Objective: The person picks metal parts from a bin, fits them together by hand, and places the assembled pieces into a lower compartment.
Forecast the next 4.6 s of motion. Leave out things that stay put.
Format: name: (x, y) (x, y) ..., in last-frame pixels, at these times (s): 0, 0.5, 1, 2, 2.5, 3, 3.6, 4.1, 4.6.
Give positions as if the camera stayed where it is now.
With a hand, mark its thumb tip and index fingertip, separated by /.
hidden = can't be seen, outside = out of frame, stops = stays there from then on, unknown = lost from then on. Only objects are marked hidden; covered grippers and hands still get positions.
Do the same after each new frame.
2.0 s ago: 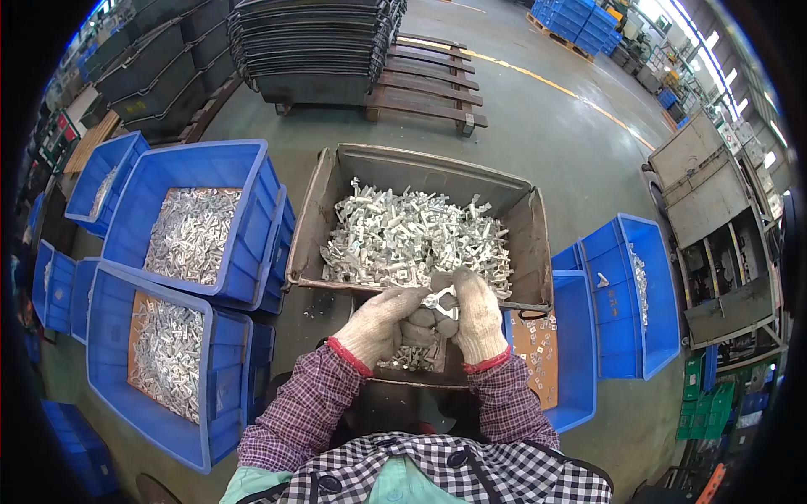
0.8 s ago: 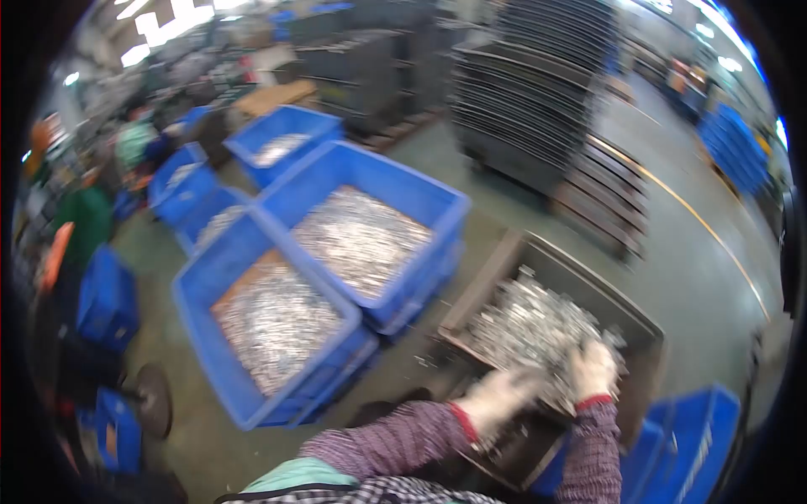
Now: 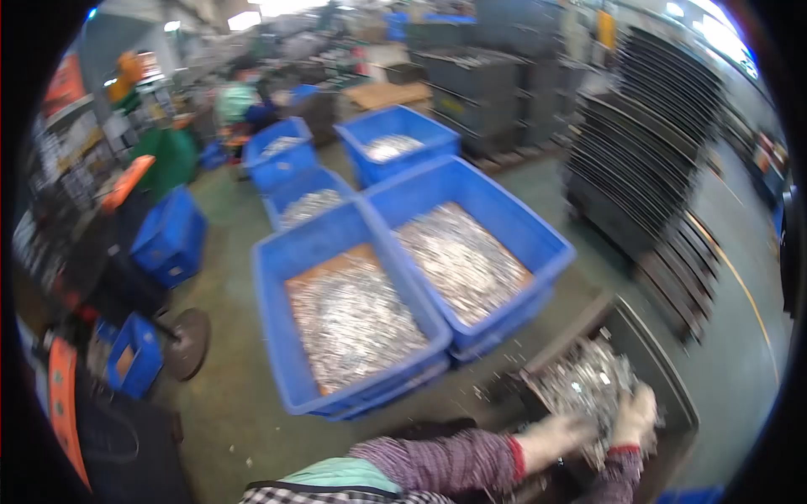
silver forked metal casting: hidden (616, 403) (592, 403) (595, 409) (594, 423) (595, 429) (591, 425) (593, 440) (571, 436)
left hand: (595, 429)/(592, 420) (599, 389)/(590, 382) (601, 389)/(598, 389) (603, 395)/(600, 393) (601, 413)/(595, 412) (602, 416)/(598, 416) (600, 392)/(600, 413) (597, 421)/(587, 420) (580, 405)/(567, 401)
right hand: (624, 392)/(634, 386) (615, 410)/(627, 401) (644, 413)/(645, 404) (618, 429)/(609, 428) (620, 445)/(622, 443) (625, 446)/(618, 441) (607, 431)/(604, 421) (614, 439)/(614, 432) (591, 437)/(593, 430)

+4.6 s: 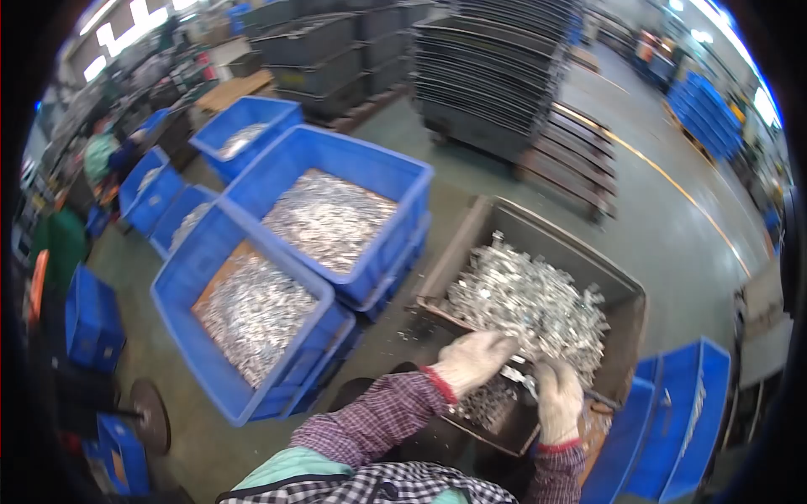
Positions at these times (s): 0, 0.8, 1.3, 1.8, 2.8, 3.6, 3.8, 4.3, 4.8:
silver forked metal casting: hidden hidden hidden hidden hidden (530, 329) (548, 345) (542, 355) hidden
left hand: (514, 342)/(503, 340) (492, 276)/(498, 288) (475, 272)/(488, 276) (491, 296)/(502, 299) (507, 315)/(521, 316) (526, 314)/(526, 322) (535, 323)/(537, 332) (536, 330)/(535, 340) (538, 377)/(531, 359)
right hand: (541, 371)/(543, 363) (525, 374)/(529, 368) (548, 307)/(556, 313) (525, 284)/(542, 284) (568, 309)/(579, 304) (596, 345)/(596, 337) (580, 344)/(571, 337) (565, 356)/(557, 352) (622, 427)/(625, 430)

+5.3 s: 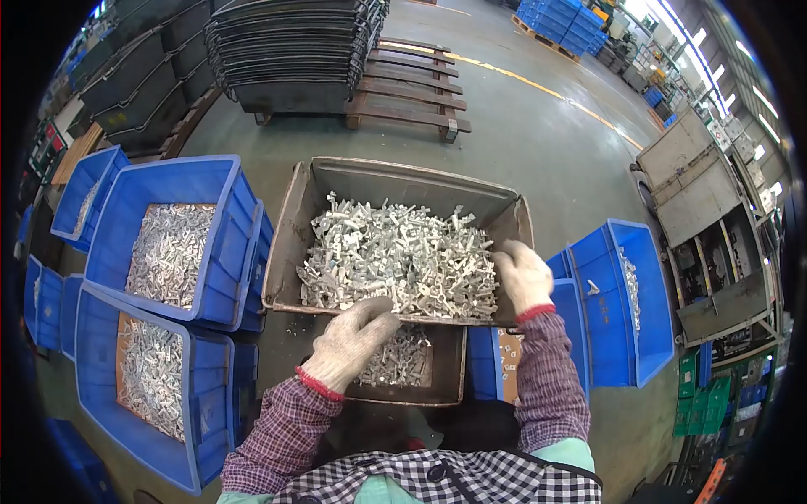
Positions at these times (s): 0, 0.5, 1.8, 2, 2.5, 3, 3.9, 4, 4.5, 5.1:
silver forked metal casting: hidden hidden (449, 228) (413, 335) (365, 395) (388, 343) (384, 313) (389, 315) (404, 329) (393, 328)
left hand: (391, 321)/(384, 308) (392, 318)/(385, 308) (377, 319)/(375, 312) (336, 295)/(365, 303) (344, 300)/(389, 310) (351, 304)/(368, 293) (342, 300)/(351, 287) (344, 302)/(354, 290) (367, 317)/(389, 308) (356, 315)/(375, 305)
right hand: (499, 254)/(506, 247) (468, 239)/(473, 233) (455, 224)/(454, 204) (405, 309)/(394, 261) (366, 384)/(366, 320) (406, 329)/(443, 276) (410, 341)/(407, 320) (412, 329)/(411, 309) (431, 301)/(407, 303) (409, 321)/(398, 305)

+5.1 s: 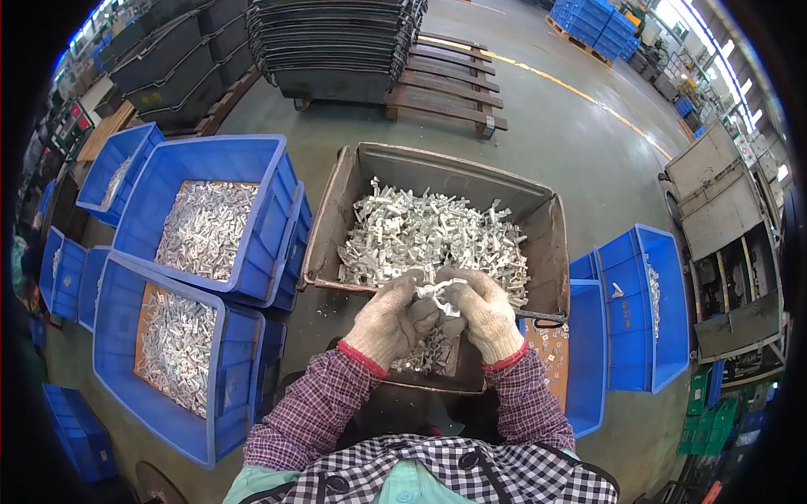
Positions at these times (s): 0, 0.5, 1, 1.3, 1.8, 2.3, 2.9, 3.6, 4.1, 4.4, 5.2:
silver forked metal casting: (439, 295) (437, 290) (424, 285) (421, 286) (450, 308) (454, 318) (462, 311) (423, 367) hidden hidden hidden
left hand: (405, 281)/(421, 274) (418, 275)/(422, 267) (407, 265)/(412, 258) (394, 269)/(403, 261) (426, 289)/(428, 286) (427, 291)/(441, 304) (432, 299)/(427, 300) (205, 264)/(252, 234) (303, 231)/(339, 231) (301, 235)/(332, 234) (345, 240)/(342, 235)
right hand: (456, 287)/(444, 274) (591, 302)/(589, 296) (550, 314)/(551, 310) (488, 304)/(481, 292) (465, 295)/(452, 290) (480, 305)/(465, 304) (490, 300)/(473, 301) (438, 358)/(439, 349) (410, 347)/(412, 332) (424, 317)/(426, 305) (399, 248)/(414, 247)

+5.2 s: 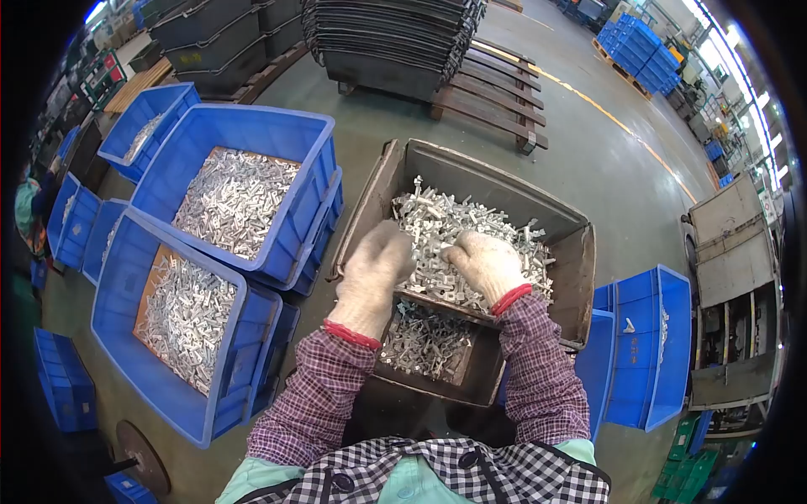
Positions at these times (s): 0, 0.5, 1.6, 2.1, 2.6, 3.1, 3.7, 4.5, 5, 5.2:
silver forked metal casting: hidden (472, 272) (492, 319) (485, 318) (486, 322) (492, 319) hidden hidden hidden hidden
left hand: (402, 238)/(394, 231) (449, 263)/(460, 262) (495, 311)/(497, 312) (471, 288)/(470, 297) (486, 304)/(480, 311) (482, 317)/(475, 311) (336, 222)/(380, 224) (420, 256)/(391, 231) (438, 266)/(417, 231) (455, 280)/(441, 247)
right hand: (449, 253)/(461, 254) (541, 287)/(530, 278) (507, 316)/(497, 298) (510, 327)/(505, 310) (493, 334)/(492, 319) (497, 332)/(496, 318) (482, 285)/(483, 274) (456, 246)/(465, 241) (481, 233)/(487, 231) (459, 264)/(464, 252)

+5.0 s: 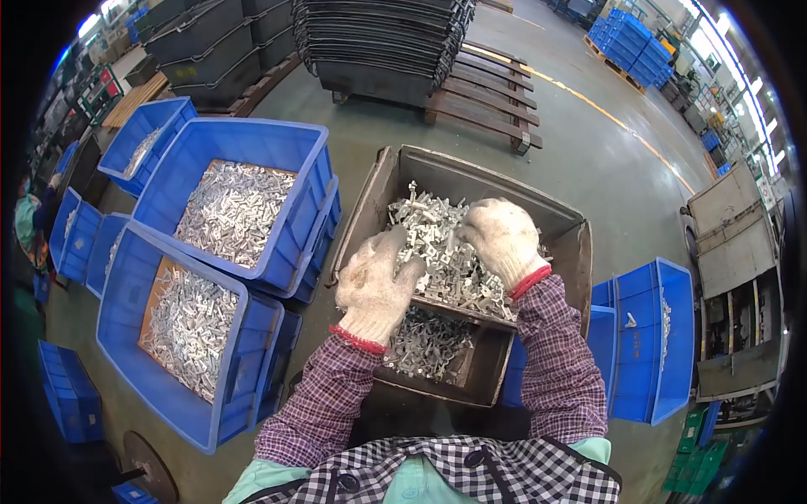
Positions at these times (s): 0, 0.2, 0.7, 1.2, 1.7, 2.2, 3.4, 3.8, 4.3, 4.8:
silver forked metal casting: hidden hidden (451, 300) (469, 332) (477, 330) (485, 345) hidden hidden hidden hidden
silver forked metal casting: hidden hidden hidden hidden hidden hidden hidden (428, 257) (448, 273) (479, 300)
left hand: (421, 266)/(401, 232) (439, 279)/(425, 247) (449, 275)/(461, 275) (454, 294)/(462, 319) (463, 310)/(461, 311) (347, 244)/(377, 240) (394, 241)/(388, 236) (391, 241)/(387, 232) (437, 267)/(440, 265) (447, 280)/(462, 281)
right hand: (465, 232)/(471, 231) (440, 263)/(446, 251) (475, 286)/(466, 276) (503, 331)/(501, 320) (506, 325)/(506, 310) (518, 330)/(509, 320) (550, 296)/(555, 292) (438, 261)/(444, 254) (471, 280)/(481, 271) (508, 291)/(489, 285)

